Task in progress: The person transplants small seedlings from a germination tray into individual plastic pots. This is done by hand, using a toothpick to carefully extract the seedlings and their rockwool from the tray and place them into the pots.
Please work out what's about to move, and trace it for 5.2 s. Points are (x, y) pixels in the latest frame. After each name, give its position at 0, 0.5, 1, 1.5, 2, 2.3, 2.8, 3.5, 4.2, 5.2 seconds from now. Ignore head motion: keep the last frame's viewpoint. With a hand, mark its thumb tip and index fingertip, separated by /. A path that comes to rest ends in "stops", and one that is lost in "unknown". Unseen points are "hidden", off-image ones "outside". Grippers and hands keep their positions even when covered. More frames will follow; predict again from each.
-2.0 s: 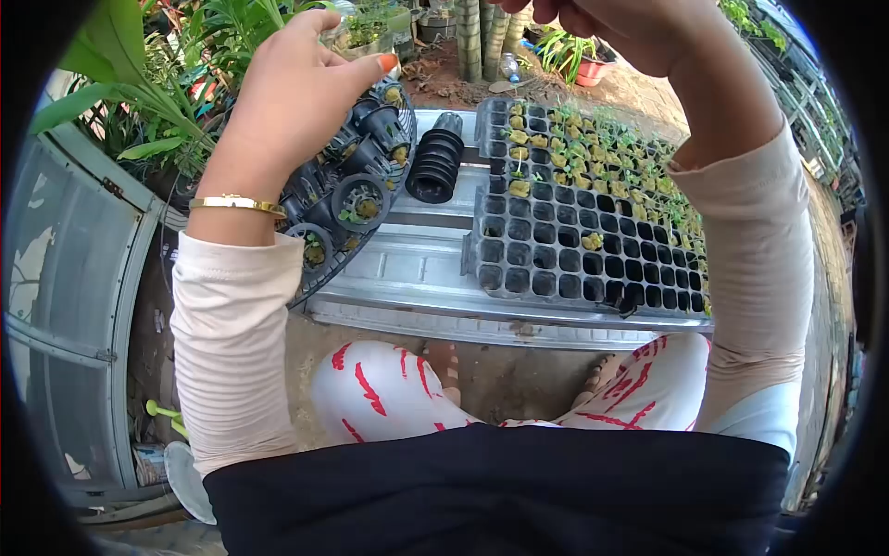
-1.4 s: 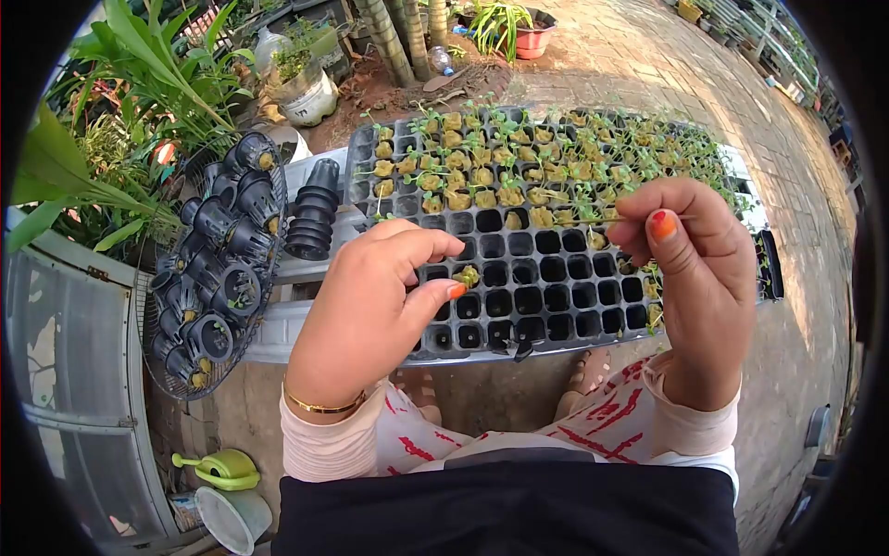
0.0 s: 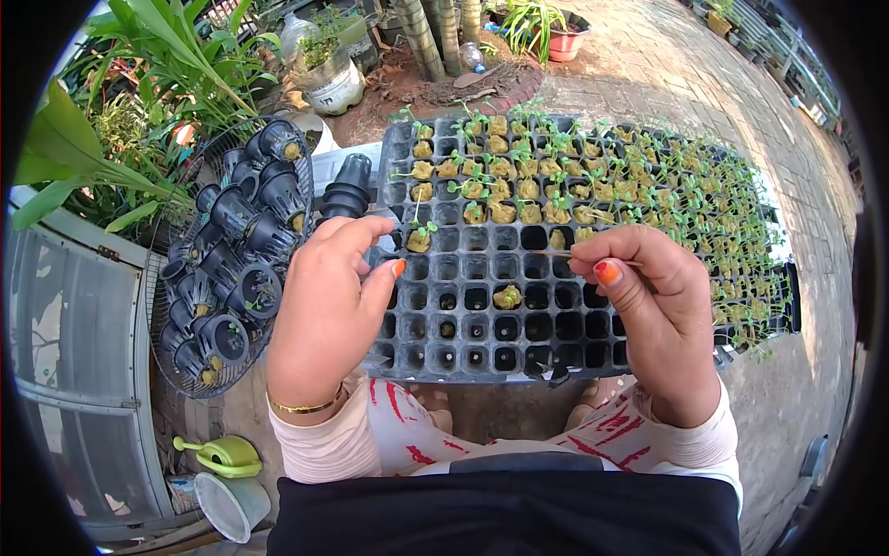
wooden toothpick: (572, 256) (565, 256) (613, 242) (697, 265) (746, 297) (743, 313) (751, 321) (740, 332) (709, 344) (717, 333)
left hand: (385, 271)/(387, 229) (379, 249)/(383, 215) (384, 262)/(395, 225) (433, 288)/(440, 252) (492, 316)/(506, 281) (576, 347)/(593, 318) (640, 375)/(672, 350) (640, 381)/(675, 354) (647, 376)/(676, 348) (665, 368)/(687, 346)
right hand: (597, 264)/(585, 255) (594, 262)/(579, 255) (645, 251)/(624, 241) (733, 267)/(712, 249) (775, 290)/(757, 289) (762, 303)/(753, 310) (762, 311)/(753, 314) (749, 331)/(748, 328) (723, 337)/(723, 336) (729, 319)/(726, 321)

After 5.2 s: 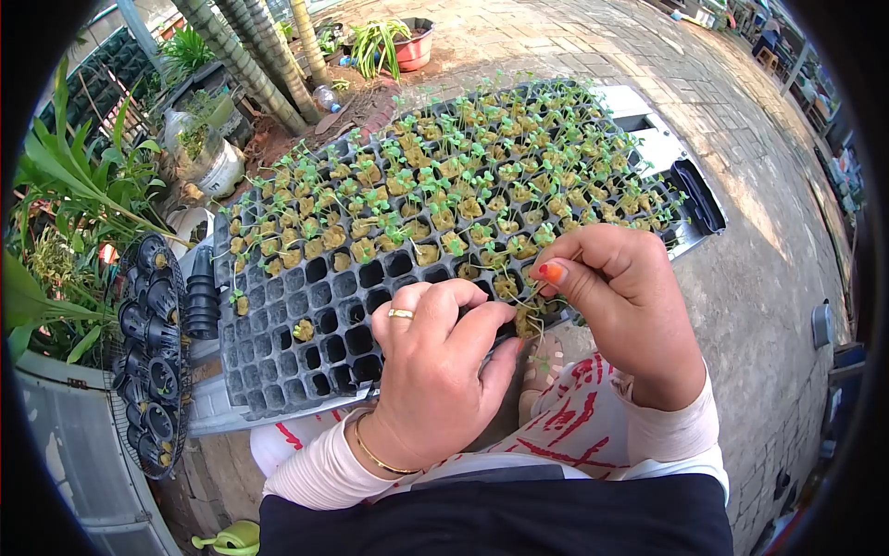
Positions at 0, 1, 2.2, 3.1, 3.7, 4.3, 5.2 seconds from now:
wooden toothpick: (536, 291) hidden hidden (261, 360) (268, 353) (269, 349) (275, 352)
seedling in rockwool plug: (528, 321) (376, 381) (281, 348) (280, 349) (292, 347) (295, 348) (300, 350)
left hand: (498, 350)/(503, 319) (341, 402)/(358, 370) (243, 364)/(270, 313) (253, 360)/(287, 318) (266, 354)/(296, 315) (270, 358)/(301, 318) (275, 362)/(302, 322)
right hand: (546, 268)/(548, 271) (555, 227)/(496, 248) (299, 376)/(311, 360) (296, 451)/(303, 378) (298, 438)/(300, 371) (296, 431)/(304, 363) (300, 424)/(308, 362)

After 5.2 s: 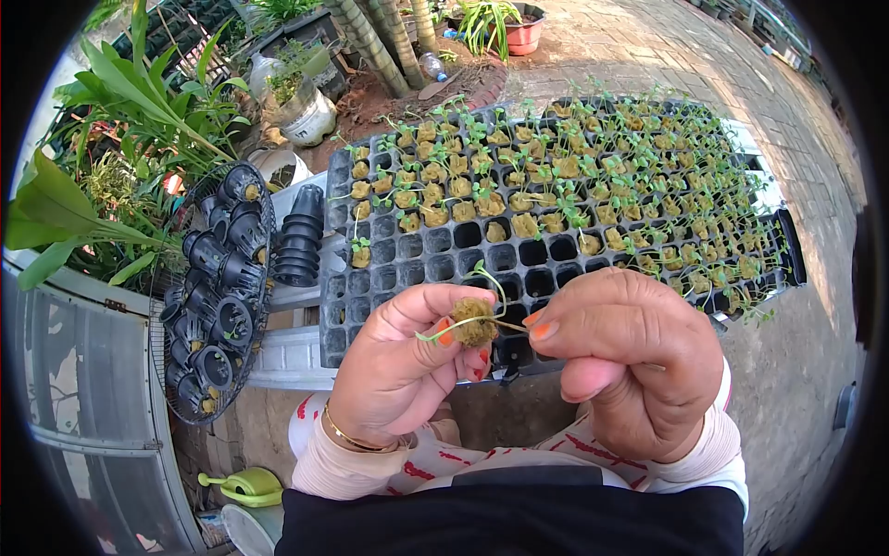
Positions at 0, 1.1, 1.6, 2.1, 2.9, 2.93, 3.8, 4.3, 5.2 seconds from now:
wooden toothpick: (511, 327) (520, 330) (523, 332) (524, 335) (527, 347) (525, 347) (535, 365) (505, 397) (521, 380)
seedling in rockwool plug: (474, 322) (478, 327) (477, 328) (477, 329) (472, 325) (472, 325) (457, 321) (455, 347) (442, 344)
right hand: (547, 415)/(546, 342) (553, 419)/(552, 345) (555, 422)/(553, 347) (558, 421)/(556, 345) (570, 434)/(566, 353) (571, 434)/(566, 354) (604, 423)/(582, 361) (574, 428)/(554, 383) (592, 429)/(576, 376)

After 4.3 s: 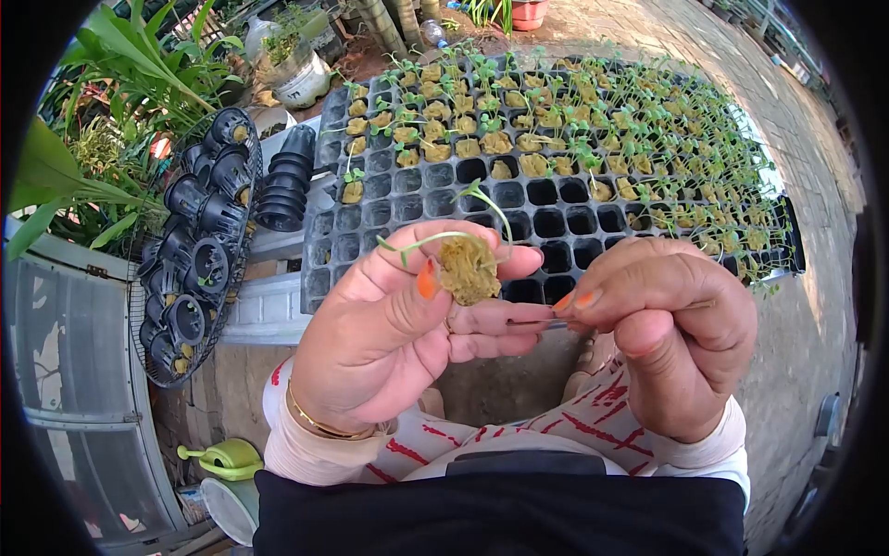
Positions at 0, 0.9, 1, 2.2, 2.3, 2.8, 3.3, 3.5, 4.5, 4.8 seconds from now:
wooden toothpick: (539, 321) (558, 298) (590, 276) hidden hidden hidden hidden hidden hidden hidden
seedling in rockwool plug: (467, 268) (451, 265) (449, 262) (471, 256) (493, 263) (528, 256) (530, 276) (535, 277) (562, 271) (565, 267)
left hand: (429, 285)/(487, 222) (408, 284)/(467, 220) (406, 285)/(466, 222) (420, 279)/(486, 220) (449, 284)/(504, 226) (498, 281)/(535, 221) (502, 298)/(528, 228) (508, 303)/(525, 229) (327, 231)/(315, 170) (236, 227)/(230, 209)
right hand: (637, 350)/(592, 310) (658, 351)/(618, 299) (702, 346)/(648, 294) (538, 353)/(562, 257) (519, 341)/(555, 231) (534, 311)/(546, 215) (548, 319)/(549, 244) (556, 317)/(554, 244) (591, 298)/(572, 218) (592, 291)/(574, 217)

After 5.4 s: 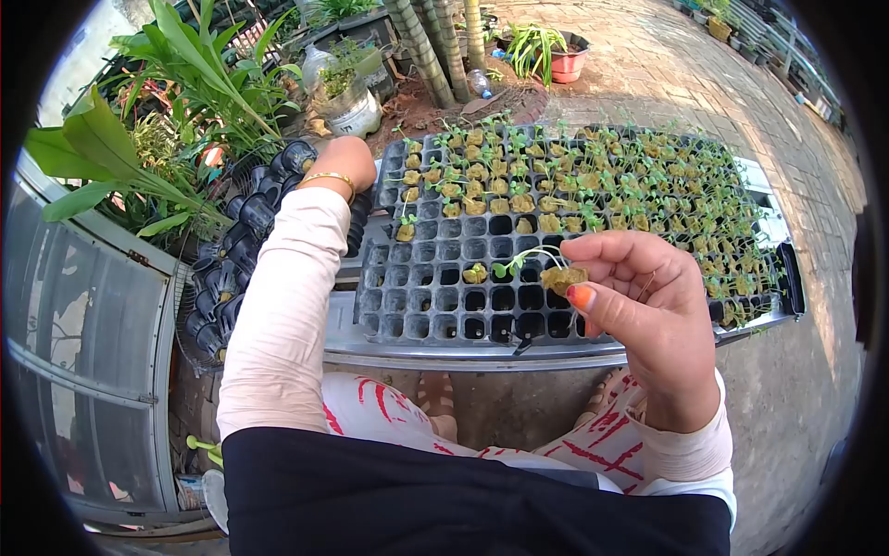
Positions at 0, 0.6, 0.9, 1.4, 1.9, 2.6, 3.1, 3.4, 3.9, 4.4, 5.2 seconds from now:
seedling in rockwool plug: (563, 278) (582, 277) (580, 274) (575, 273) (570, 278) (571, 306) (543, 304) (540, 309) (537, 323) (545, 342) (551, 320)
black plastic net pot: (363, 172) (368, 162) (367, 162) (362, 157) (339, 118) (479, 322) (482, 326) (476, 319) (487, 322) (499, 329) (525, 325)
left hand: (368, 170)/(353, 164) (374, 161)/(350, 159) (372, 182)/(369, 180) (375, 169)/(351, 164) (350, 130)/(319, 106) (484, 366)/(478, 275) (488, 378)/(483, 280) (486, 368)/(476, 274) (484, 357)/(484, 284) (481, 358)/(499, 296) (498, 365)/(518, 292)
right hand: (579, 294)/(568, 248) (599, 294)/(588, 256) (596, 290)/(586, 255) (590, 290)/(580, 257) (580, 308)/(577, 260) (583, 326)/(578, 287) (570, 335)/(548, 307) (569, 339)/(547, 313) (570, 348)/(544, 323) (572, 365)/(545, 337) (577, 346)/(556, 302)

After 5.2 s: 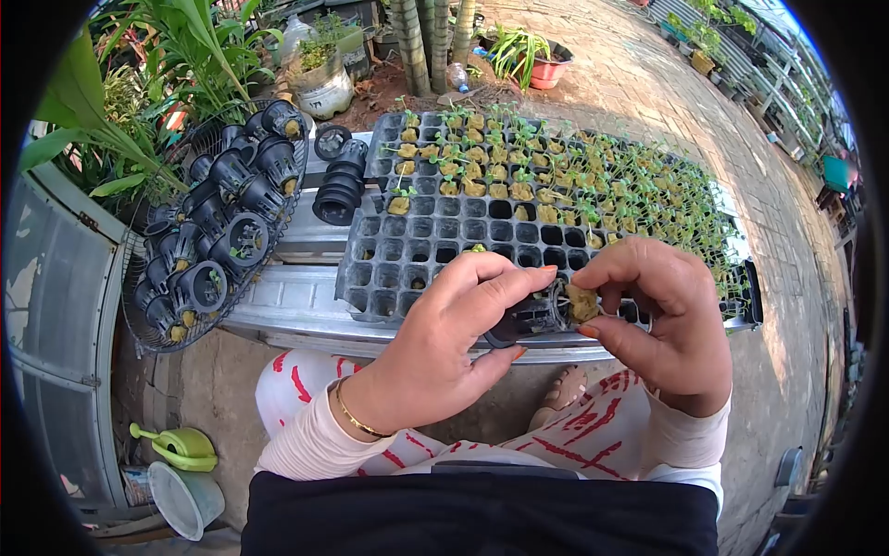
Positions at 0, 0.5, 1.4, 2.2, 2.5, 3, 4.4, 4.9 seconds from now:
wooden toothpick: hidden hidden hidden hidden hidden (693, 244) (690, 208) hidden
seedling in rockwool plug: (581, 302) (599, 276) (596, 254) (603, 246) (607, 250) (610, 253) (595, 242) (591, 238)
black plastic net pot: (535, 310) (549, 287) (558, 275) (560, 268) (564, 265) (564, 269) (554, 267) (554, 265)
left hand: (510, 349)/(554, 272) (534, 331)/(561, 245) (557, 334)/(573, 225) (561, 320)/(572, 218) (564, 314)/(564, 213) (564, 324)/(568, 223) (549, 333)/(558, 225) (549, 329)/(556, 228)
right hand: (601, 328)/(590, 284) (617, 303)/(604, 265) (631, 278)/(608, 258) (624, 274)/(603, 232) (631, 276)/(607, 245) (640, 284)/(613, 248) (631, 270)/(610, 247) (617, 251)/(579, 205)

